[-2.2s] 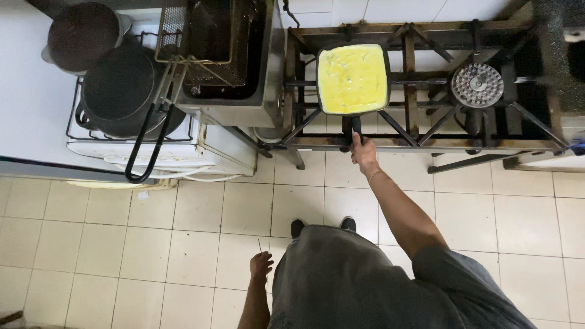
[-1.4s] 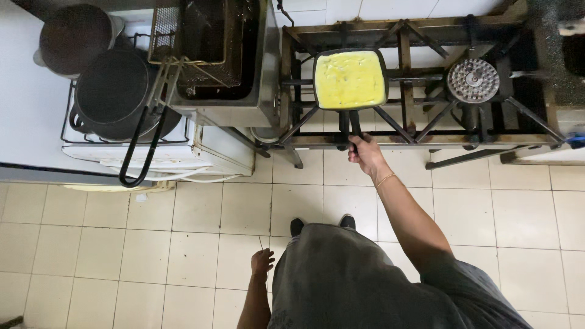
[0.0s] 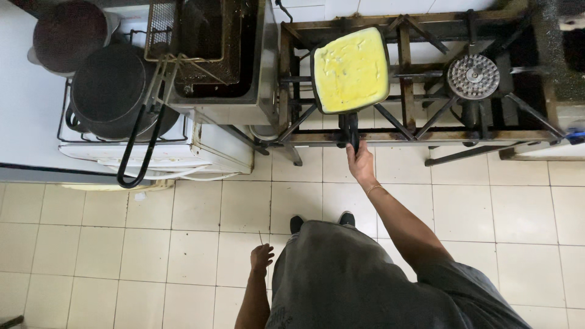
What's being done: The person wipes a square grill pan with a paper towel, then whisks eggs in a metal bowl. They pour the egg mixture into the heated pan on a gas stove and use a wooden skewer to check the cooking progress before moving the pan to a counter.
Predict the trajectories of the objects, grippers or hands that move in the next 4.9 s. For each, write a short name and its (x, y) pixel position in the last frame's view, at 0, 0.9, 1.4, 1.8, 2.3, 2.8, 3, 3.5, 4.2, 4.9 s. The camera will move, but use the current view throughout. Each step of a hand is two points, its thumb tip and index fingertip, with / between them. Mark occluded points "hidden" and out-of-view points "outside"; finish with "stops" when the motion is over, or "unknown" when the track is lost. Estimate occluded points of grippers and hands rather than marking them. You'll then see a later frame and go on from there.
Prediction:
thin wooden skewer: (261, 243) (262, 245) (262, 242) (263, 243) (277, 229) (291, 215) (303, 213) (320, 223) (318, 221) (333, 204)
left hand: (270, 245)/(273, 246) (271, 246)/(274, 247) (272, 244)/(276, 246) (272, 244)/(276, 247) (278, 239)/(278, 239) (291, 225)/(289, 230) (301, 233)/(300, 239) (316, 235)/(314, 240) (297, 234)/(294, 245) (290, 202)/(292, 219)
right hand: (346, 142)/(354, 148) (348, 140)/(353, 147) (346, 131)/(353, 142) (342, 134)/(346, 144) (361, 148)/(353, 158) (299, 224)/(303, 224) (310, 220)/(307, 209) (334, 212)/(333, 210) (345, 203)/(350, 211) (369, 201)/(370, 211)

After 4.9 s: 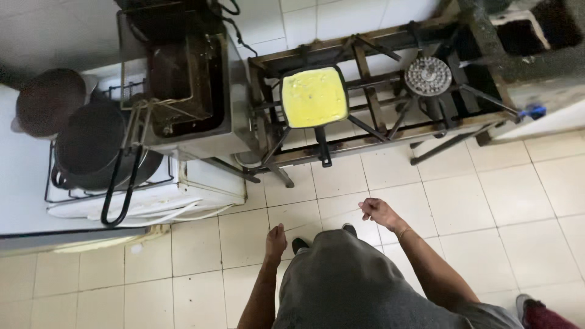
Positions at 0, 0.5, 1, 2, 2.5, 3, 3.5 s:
thin wooden skewer: (324, 217) (372, 175) (358, 152) (346, 151) (357, 147) (360, 146) (414, 149)
left hand: (283, 222)/(287, 238) (280, 230)/(282, 243) (285, 296)/(290, 272) (303, 320)/(293, 278) (301, 324)/(292, 277) (301, 320)/(293, 277) (299, 317)/(292, 278)
right hand: (358, 207)/(361, 217) (393, 190)/(393, 189) (371, 180)/(372, 181) (362, 188)/(366, 190) (359, 185)/(363, 188) (360, 181)/(364, 185) (423, 144)/(425, 147)

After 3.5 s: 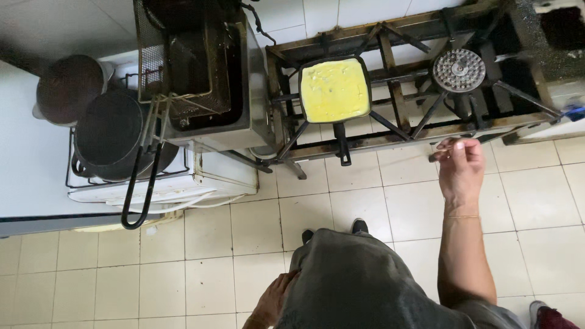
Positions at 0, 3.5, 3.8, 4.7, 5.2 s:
left hand: (312, 314)/(306, 275) outside/(309, 280) outside/(308, 278) outside/(308, 276) (311, 320)/(308, 279)

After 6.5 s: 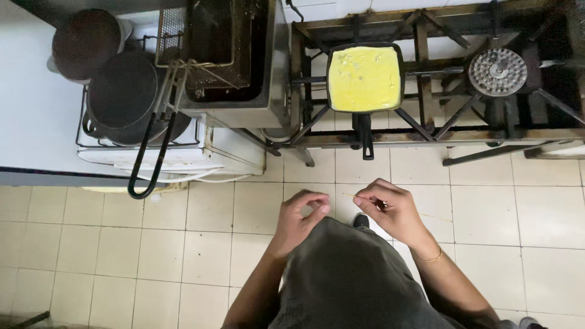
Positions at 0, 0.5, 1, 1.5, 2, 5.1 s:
thin wooden skewer: (395, 207) (403, 216) (393, 217) (394, 215) (388, 207) (377, 207)
left hand: (330, 213)/(330, 202) (339, 209)/(340, 208) (333, 213)/(336, 211) (337, 210)/(336, 214) (331, 205)/(331, 209) outside
right hand: (356, 204)/(357, 205) (355, 213)/(355, 213) (350, 215)/(352, 219) (349, 215)/(355, 220) (356, 211)/(365, 216) (373, 212)/(385, 221)

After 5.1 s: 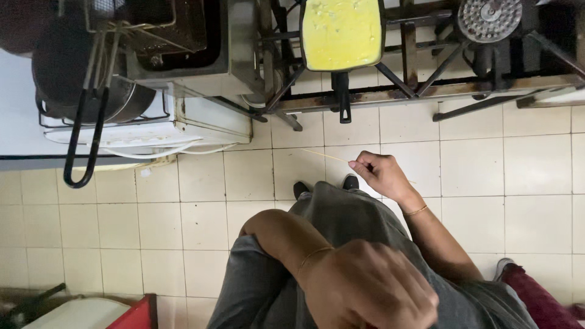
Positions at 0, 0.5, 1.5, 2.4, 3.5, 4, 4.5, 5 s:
thin wooden skewer: (356, 164) (354, 165) (367, 172) (363, 183) (368, 183) stops
left hand: outside (342, 319)/(349, 319) (293, 196)/(292, 200) (299, 199)/(296, 203) (300, 187)/(301, 191) (304, 185)/(297, 186) (303, 166)/(296, 138) (310, 194)/(301, 197)
right hand: (353, 169)/(364, 178) (351, 171)/(360, 177) (353, 171)/(360, 175) (354, 184)/(359, 191) (363, 187)/(364, 191) stops

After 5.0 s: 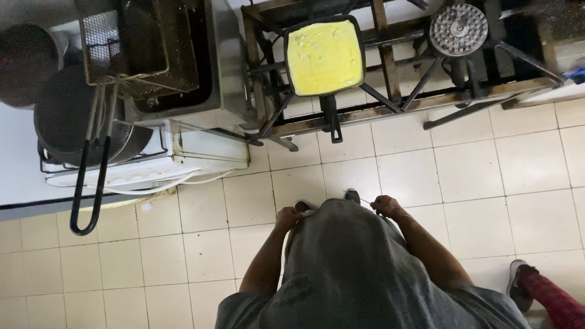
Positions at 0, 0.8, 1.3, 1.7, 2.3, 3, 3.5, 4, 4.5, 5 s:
thin wooden skewer: (370, 203) (370, 203) (370, 203) (370, 203) (370, 203) (371, 204) (378, 194) (383, 185) (391, 197) (402, 198)
left hand: (312, 216)/(304, 220) (299, 208)/(305, 213) (317, 213)/(318, 210) (318, 217)/(311, 213) (316, 210)/(310, 210) (317, 215)/(316, 213) (315, 216)/(310, 211) (317, 217)/(312, 212) (315, 211)/(312, 208) (322, 165)/(331, 181)
right hand: (366, 205)/(367, 211) (365, 204)/(367, 210) (364, 206)/(366, 210) (364, 207)/(366, 209) (365, 208)/(366, 208) (366, 209)/(367, 210) (380, 196)/(377, 195) (379, 183)/(376, 188) (384, 193)/(385, 199) (391, 194)/(391, 196)

